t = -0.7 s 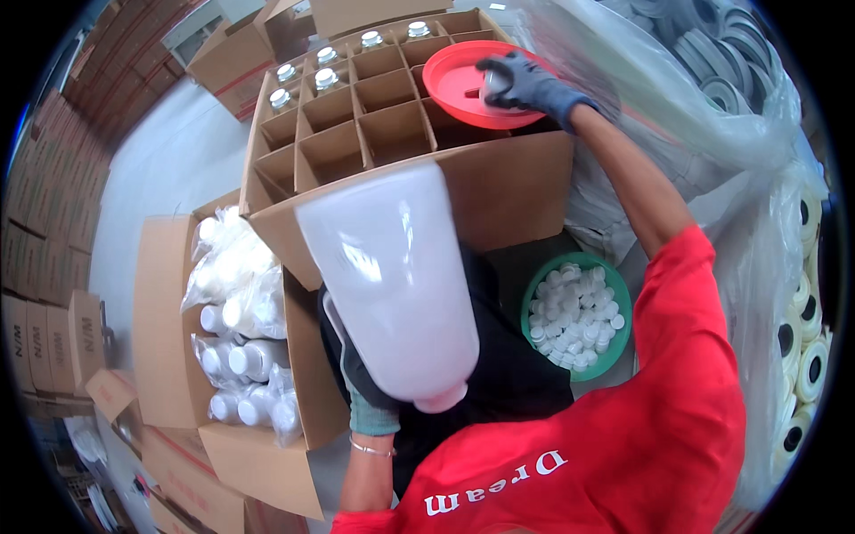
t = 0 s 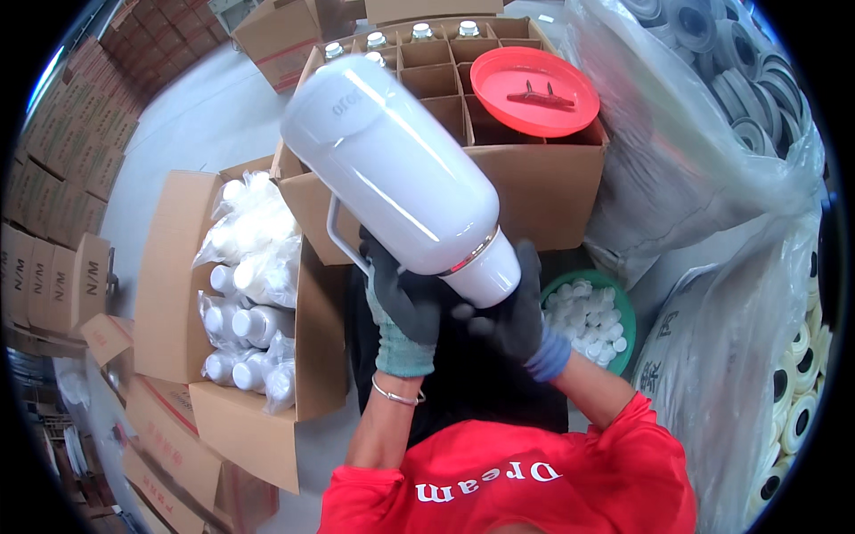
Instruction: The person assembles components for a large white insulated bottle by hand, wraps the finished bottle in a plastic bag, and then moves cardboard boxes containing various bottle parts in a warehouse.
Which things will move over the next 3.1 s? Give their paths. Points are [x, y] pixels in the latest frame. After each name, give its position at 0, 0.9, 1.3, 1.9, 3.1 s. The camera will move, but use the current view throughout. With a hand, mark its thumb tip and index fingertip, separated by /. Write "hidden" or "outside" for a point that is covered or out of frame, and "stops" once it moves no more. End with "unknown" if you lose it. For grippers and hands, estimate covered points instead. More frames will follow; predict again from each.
large white insulated bottle: [398, 180] [344, 265] [390, 318] [384, 326] [419, 359]
red-handled pronged tool: [540, 97] [540, 97] [527, 84] [471, 324] [545, 79]
left hand: [420, 254]/[405, 222] [310, 307]/[309, 290] [314, 316]/[322, 307] [340, 287]/[354, 283] [441, 357]/[451, 323]
right hand: [468, 310]/[497, 247] [539, 100]/[542, 82] [505, 91]/[503, 91] [462, 314]/[441, 313] [550, 86]/[557, 78]

